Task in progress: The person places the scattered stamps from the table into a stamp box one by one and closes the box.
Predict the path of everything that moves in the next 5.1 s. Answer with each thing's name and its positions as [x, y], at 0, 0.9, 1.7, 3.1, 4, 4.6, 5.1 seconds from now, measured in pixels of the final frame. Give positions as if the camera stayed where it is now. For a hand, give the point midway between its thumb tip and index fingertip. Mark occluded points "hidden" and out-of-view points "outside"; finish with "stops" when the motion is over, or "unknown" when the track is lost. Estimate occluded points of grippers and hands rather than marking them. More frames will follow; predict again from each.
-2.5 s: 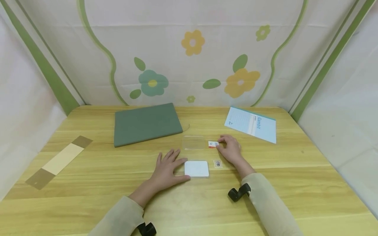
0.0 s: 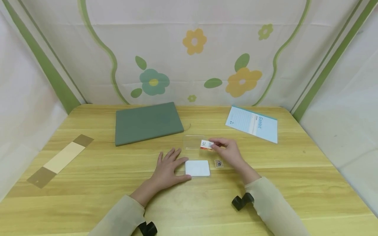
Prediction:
white stamp with red stripe: [207, 145] [194, 167] stops
right hand: [210, 144] [196, 165] [194, 168] [222, 160] [222, 162] [223, 162] [220, 159]

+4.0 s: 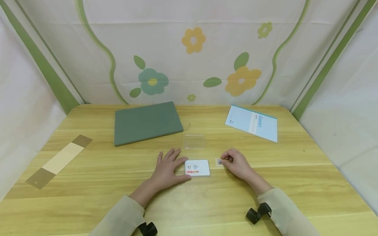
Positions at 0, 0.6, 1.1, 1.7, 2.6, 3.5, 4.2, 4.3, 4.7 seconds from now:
beige stamp with dark picture: [220, 162] [220, 162] [219, 161] [206, 166] [204, 167] stops
right hand: [222, 161] [222, 161] [219, 159] [207, 163] [205, 166] [205, 166] [207, 142] [205, 142] [203, 142]

